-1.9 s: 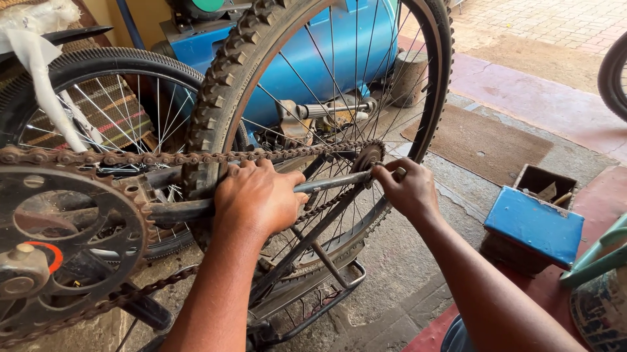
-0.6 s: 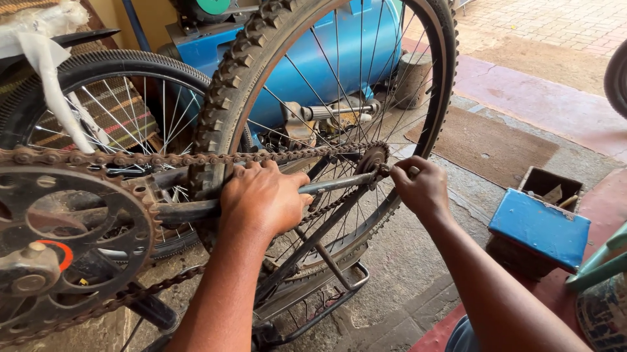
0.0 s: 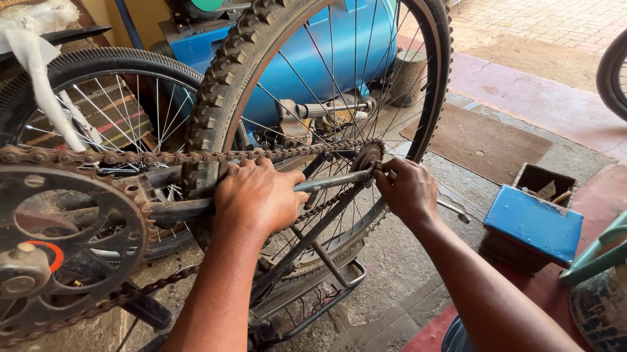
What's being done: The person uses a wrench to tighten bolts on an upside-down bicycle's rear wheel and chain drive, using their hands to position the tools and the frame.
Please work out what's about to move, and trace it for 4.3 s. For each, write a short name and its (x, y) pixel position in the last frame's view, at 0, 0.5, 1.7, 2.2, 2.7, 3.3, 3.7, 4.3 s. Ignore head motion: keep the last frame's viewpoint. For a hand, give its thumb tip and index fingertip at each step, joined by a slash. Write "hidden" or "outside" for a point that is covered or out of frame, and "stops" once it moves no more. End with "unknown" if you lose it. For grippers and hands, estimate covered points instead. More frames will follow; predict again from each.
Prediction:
long silver ring wrench: (451, 208) (451, 208) (451, 208) (451, 208) (425, 220) outside hidden hidden
bicycle wheel with knobby tire: (326, 147) (326, 147) (327, 148) (328, 147) (329, 134) (331, 122) (337, 108) (328, 97)
black bicycle frame with rusty chain: (167, 209) (167, 213) (167, 211) (168, 212) (166, 201) (170, 206) (162, 226) (174, 233)
left hand: (302, 197)/(299, 183) (302, 198)/(299, 186) (302, 198)/(298, 185) (304, 197)/(297, 188) (300, 197)/(279, 192) (313, 190)/(280, 167) (306, 183)/(285, 181) (308, 183)/(290, 162)
right hand: (378, 172)/(383, 172) (378, 174)/(387, 164) (377, 173)/(383, 173) (378, 176)/(387, 173) (414, 197)/(412, 196) outside outside outside

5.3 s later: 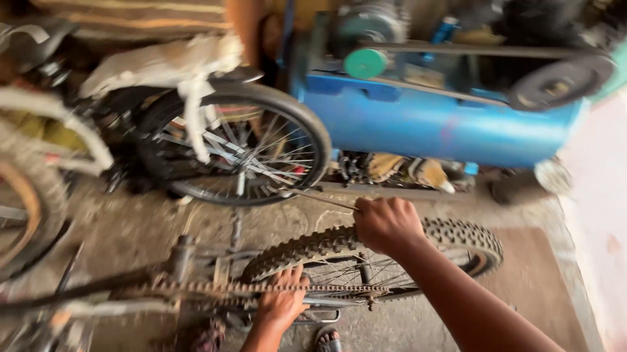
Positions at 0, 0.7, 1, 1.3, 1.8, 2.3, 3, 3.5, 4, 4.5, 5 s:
long silver ring wrench: (321, 200) (279, 275) outside outside (273, 332) (330, 281) (330, 296) (333, 274) (332, 214) (343, 302) (357, 311)
bicycle wheel with knobby tire: (370, 262) (344, 344) outside outside outside outside outside (422, 349) (434, 349) stops
black bicycle frame with rusty chain: (206, 288) outside stops
left hand: (306, 309)/(301, 279) (341, 346)/(336, 346) outside outside (395, 339)/outside (431, 343)/outside outside (432, 333)/outside (441, 333)/outside (445, 339)/outside (445, 337)/outside
right hand: (363, 209)/(368, 217) (322, 292)/(328, 281) outside outside (300, 335)/(296, 329) (350, 289)/(351, 291) (341, 306)/(340, 310) (326, 274)/(323, 279) (313, 222)/(303, 228) (353, 299)/(340, 300) (366, 309)/(352, 312)

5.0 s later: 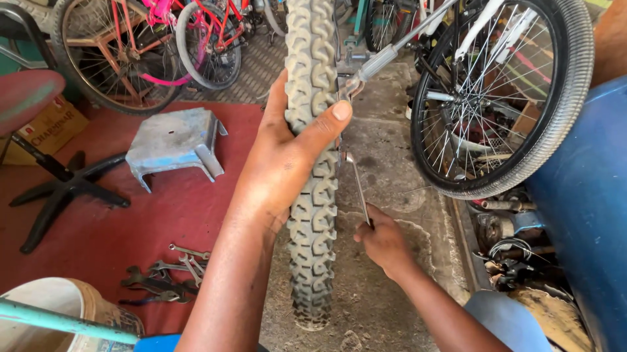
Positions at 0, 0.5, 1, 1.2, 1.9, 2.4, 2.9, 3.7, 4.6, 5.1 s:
long silver ring wrench: (360, 192) (349, 193) (353, 172) (346, 184) hidden hidden (350, 166) (376, 140) (400, 133) (419, 143)
bicycle wheel with knobby tire: (312, 161) (311, 163) (319, 153) (311, 151) (325, 162) (325, 158) (360, 173) (361, 180) (366, 164) (312, 147)
small steel axle nut: hidden hidden hidden hidden hidden hidden hidden (368, 160) (388, 154) (400, 149)
left hand: (344, 109)/(308, 64) (342, 112)/(307, 68) (343, 113)/(317, 69) (341, 107)/(312, 67) (360, 129)/(325, 88) (361, 128)/(328, 85) (398, 105)/(382, 37) (414, 97)/(387, 49) (425, 77)/(381, 23) (274, 76)/(268, 76)
right hand: (361, 224)/(356, 205) (344, 219)/(356, 198) (342, 221)/(362, 185) (344, 210)/(355, 194) (348, 187)/(348, 179) (368, 95)/(363, 90) (357, 153)/(353, 156) (412, 67)/(398, 71) (427, 104)/(407, 117) (436, 144)/(410, 148)

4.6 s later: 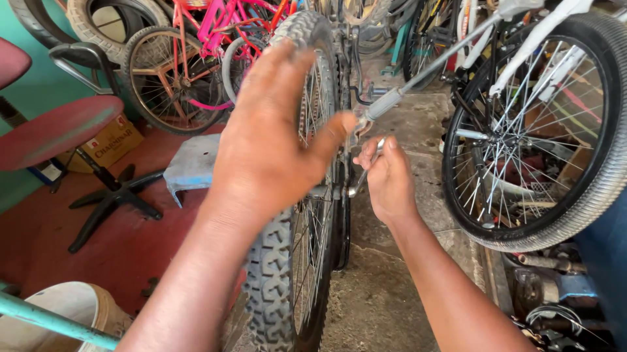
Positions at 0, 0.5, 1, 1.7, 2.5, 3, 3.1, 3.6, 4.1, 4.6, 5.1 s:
long silver ring wrench: (365, 171) (373, 184) (357, 236) (377, 142) (352, 250) (391, 242) (394, 241) (406, 239) stops
bicycle wheel with knobby tire: (299, 200) (279, 179) stops
left hand: (341, 116)/(305, 61) (234, 107)/(242, 107) (268, 176)/(271, 180) (266, 182)/(271, 188) (268, 185)/(273, 193) (269, 185)/(275, 194) (269, 185)/(275, 194) (267, 184)/(274, 195) stops
right hand: (393, 143)/(375, 155) (388, 187)/(369, 188) (370, 227)/(347, 251) (359, 157)/(360, 156) (354, 237)/(347, 233) (354, 185)/(350, 196) (350, 185)/(349, 193) (348, 186)/(348, 197) (352, 193)/(349, 193) (354, 190)/(351, 192) (349, 189)/(348, 193)

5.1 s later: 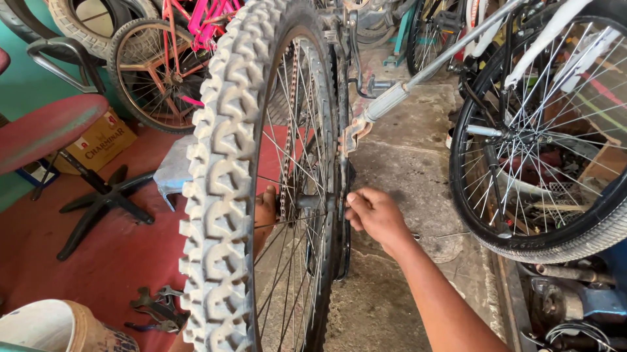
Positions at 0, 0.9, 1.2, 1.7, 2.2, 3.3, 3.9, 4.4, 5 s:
bicycle wheel with knobby tire: (267, 196) (267, 196) (267, 196) (267, 196) (242, 226) (171, 237) (133, 235) (145, 190) (156, 148)
black bicycle frame with rusty chain: (343, 80) (343, 80) (343, 80) (343, 80) (284, 146) (276, 134) (282, 130) (270, 108) (260, 105)
small steel axle nut: (349, 202) (341, 206) (332, 206) hidden hidden hidden hidden hidden hidden
left hand: (260, 194)/(271, 206) (262, 194)/(275, 208) (257, 186)/(272, 201) (264, 205)/(280, 228) (309, 282)/(314, 303) (302, 286)/(313, 291) (315, 291)/(334, 294) (311, 264)/(338, 276) (303, 261)/(331, 249)
right hand: (349, 200)/(348, 204) (338, 204)/(343, 208) (329, 209)/(336, 213) (315, 216)/(325, 204) (277, 264)/(296, 237) (150, 338)/(235, 255) (77, 275)/(181, 189) (45, 140)/(151, 60) outside

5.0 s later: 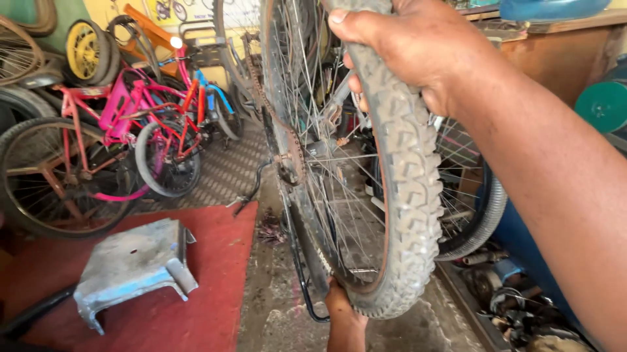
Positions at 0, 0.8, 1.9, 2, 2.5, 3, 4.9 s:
bicycle wheel with knobby tire: (348, 149) (351, 110) (350, 104) (359, 113) (413, 178) (416, 201) hidden
black bicycle frame with rusty chain: (274, 152) (271, 129) (258, 123) (263, 125) (299, 160) (310, 177) (341, 236)
left hand: (333, 277)/(351, 260) (329, 241)/(346, 234) (287, 148)/(267, 144) (297, 157)/(278, 148) (371, 230)/(335, 198) (383, 260)/(342, 222) outside
right hand: (336, 22)/(345, 34) outside outside/(366, 13) outside/(381, 24) (502, 125)/(528, 93) (517, 195)/(557, 166) unknown

